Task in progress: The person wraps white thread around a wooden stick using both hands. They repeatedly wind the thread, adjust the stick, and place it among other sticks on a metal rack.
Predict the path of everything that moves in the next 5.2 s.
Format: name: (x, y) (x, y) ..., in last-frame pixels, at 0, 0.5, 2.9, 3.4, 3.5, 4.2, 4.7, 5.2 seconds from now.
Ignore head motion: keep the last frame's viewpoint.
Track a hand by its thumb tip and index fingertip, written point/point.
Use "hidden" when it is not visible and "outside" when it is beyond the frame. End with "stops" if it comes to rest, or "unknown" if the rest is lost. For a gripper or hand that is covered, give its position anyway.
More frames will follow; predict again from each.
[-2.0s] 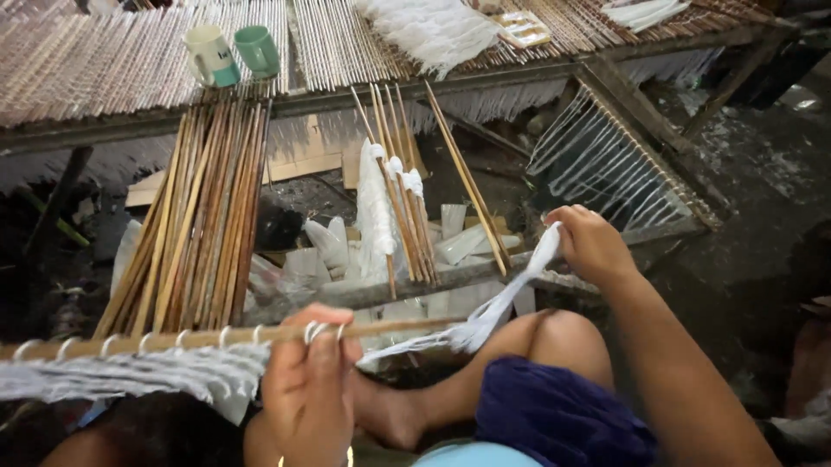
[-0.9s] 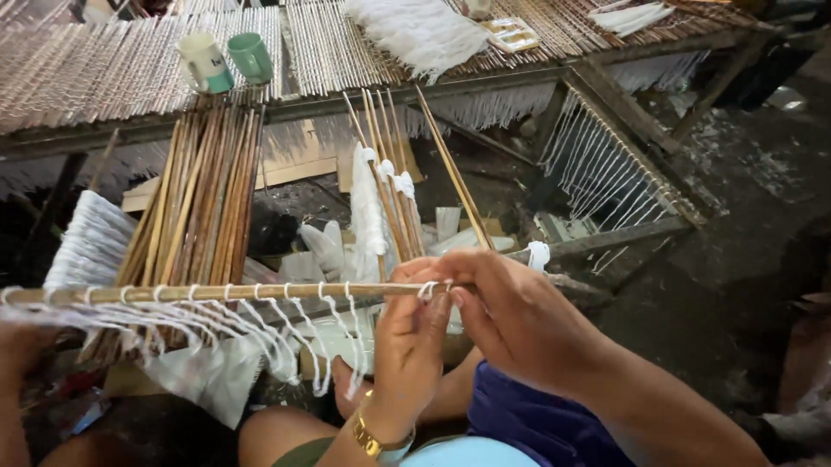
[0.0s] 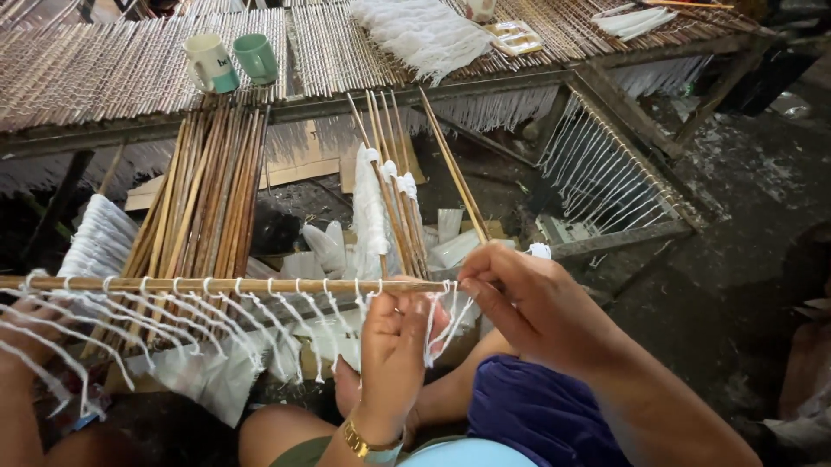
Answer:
wooden stick hung with white threads: (227, 285) (238, 272) (622, 149) (624, 145) (628, 145) (622, 157) stops
bundle of white thread loops: (539, 252) (539, 252) (539, 252) (539, 252) (539, 252) (542, 248) (482, 332) (460, 329)
left hand: (422, 300)/(425, 309) (399, 297)/(408, 292) unknown
right hand: (469, 287)/(466, 286) (464, 288)/(473, 281) (662, 214)/(657, 206) (663, 215)/(665, 212) (668, 214)/(673, 212) (545, 233)/(538, 222) (525, 313)/(516, 298) (502, 302)/(490, 282)

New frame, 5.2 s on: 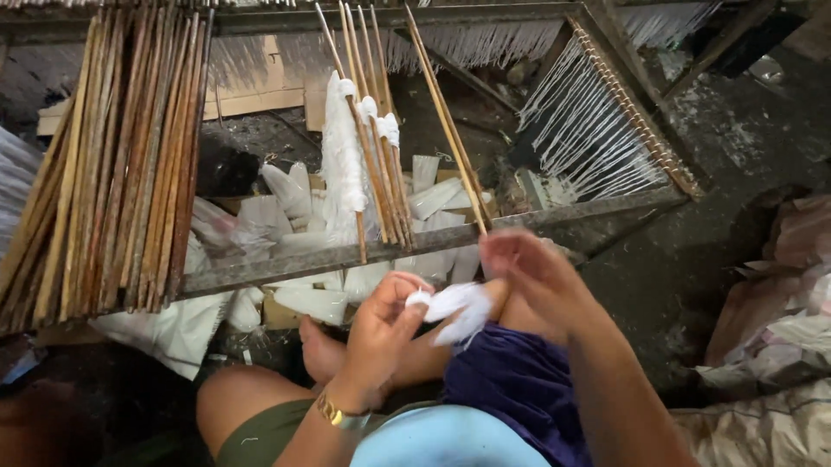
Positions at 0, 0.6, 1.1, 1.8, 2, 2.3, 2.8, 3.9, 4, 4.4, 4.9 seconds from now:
bundle of white thread loops: (454, 306) (391, 345) (273, 263) (287, 256) (280, 289) (405, 293) (455, 310) (463, 314) (463, 314) (448, 302) (442, 315)
long brown wooden stick: (449, 119) (453, 110) (482, 282) (498, 277) (484, 300) (305, 271) (452, 294) (339, 271) (342, 272) (359, 258) (340, 268)
left hand: (423, 302)/(420, 309) (390, 331)/(390, 331) (245, 259)/(242, 251) (274, 265)/(249, 250) (227, 266)/(234, 266) (416, 295)/(420, 271) (370, 295)/(375, 281) (470, 326)/(463, 318) (461, 317)/(468, 312) (437, 307)/(418, 292) (405, 289)/(419, 273)
right hand: (495, 268)/(482, 245) (499, 187)/(488, 175) (626, 323)/(622, 312) (623, 316)/(628, 301) (621, 323)/(612, 327) (485, 315)/(472, 307) (464, 307)/(454, 301) (482, 300)/(478, 289) (477, 310)/(480, 291) (484, 298)/(478, 285) (474, 297)/(480, 298)

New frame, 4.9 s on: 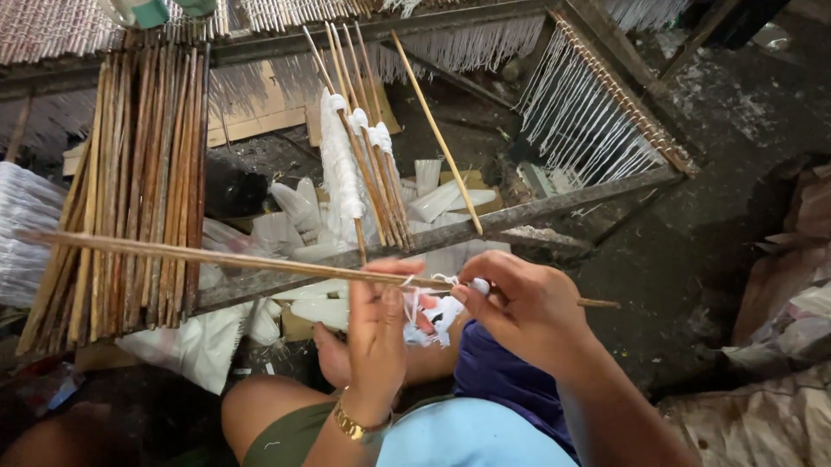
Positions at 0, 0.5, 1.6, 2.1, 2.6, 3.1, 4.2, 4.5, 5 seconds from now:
bundle of white thread loops: (441, 311) (457, 297) (441, 309) (445, 306) (446, 318) (451, 314) (455, 308) (454, 303) (456, 313)
long brown wooden stick: (338, 272) (320, 271) (315, 288) (313, 289) (319, 276) (310, 306) (345, 268) (326, 282) (351, 265)
left hand: (393, 286)/(407, 270) (461, 313)/(457, 300) (419, 301)/(432, 305) (415, 303)/(428, 313) (417, 301)/(416, 317) (428, 306)/(436, 299) (417, 296)/(435, 295) (457, 304)/(464, 299) (416, 366)/(398, 349)
right hand: (460, 289)/(467, 289) (452, 308)/(460, 283) (455, 292)/(464, 299) (460, 294)/(465, 300) (470, 295)/(463, 296) (452, 305)/(456, 294) (488, 289)/(476, 277) (479, 290)/(461, 285) (507, 287)/(489, 277)

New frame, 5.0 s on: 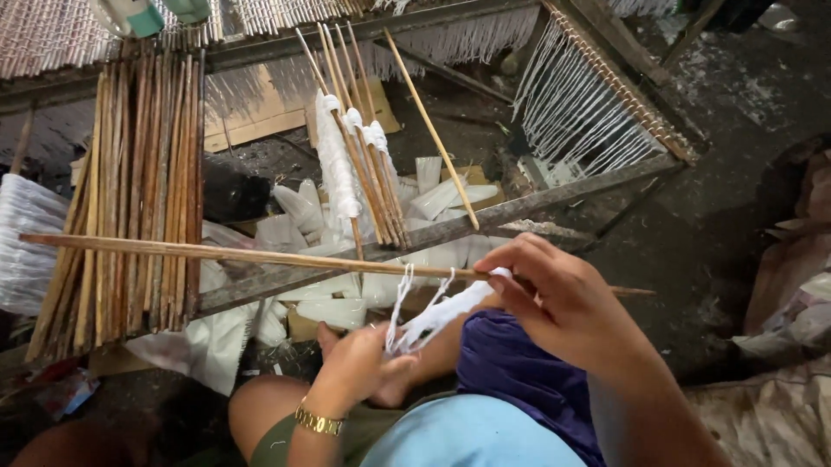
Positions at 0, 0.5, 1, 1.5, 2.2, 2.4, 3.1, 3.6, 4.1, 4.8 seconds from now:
bundle of white thread loops: (452, 309) (471, 302) (472, 295) (452, 314) (504, 310) (498, 286) (558, 276) (504, 294) (462, 322) (475, 314)
long brown wooden stick: (340, 263) (347, 273) (382, 277) (356, 272) (470, 272) (473, 261) (493, 197) (430, 257) (372, 270) (343, 280)
left hand: (416, 362)/(398, 346) (458, 305)/(465, 298) (411, 299)/(419, 289) (377, 287)/(391, 313) (280, 278)/(291, 292) (274, 279)/(289, 291) (283, 296)/(309, 320) (472, 293)/(479, 275) (386, 289)/(403, 300) (470, 320)/(478, 310)
right hand: (497, 281)/(479, 272) (500, 285)/(468, 274) (485, 284)/(477, 277) (474, 287)/(466, 278) (540, 284)/(532, 280) (547, 273)/(539, 267) (632, 210)/(620, 207) (544, 260)/(531, 255) (501, 285)/(496, 284) (481, 301)/(487, 294)

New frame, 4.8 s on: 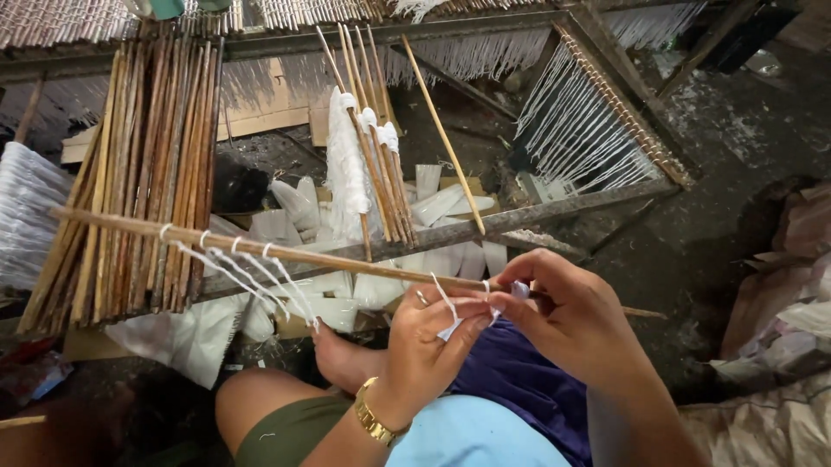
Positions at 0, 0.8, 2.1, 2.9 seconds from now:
bundle of white thread loops: (491, 309) (485, 305) (458, 307) (520, 270)
long brown wooden stick: (364, 267) (373, 262) (398, 257) (496, 184)
left hand: (486, 313)/(494, 305) (475, 305)/(476, 300) (322, 265)/(344, 276) (339, 292)/(354, 306)
right hand: (497, 296)/(503, 290) (510, 282)/(498, 278) (498, 286)/(491, 279) (602, 219)/(599, 198)

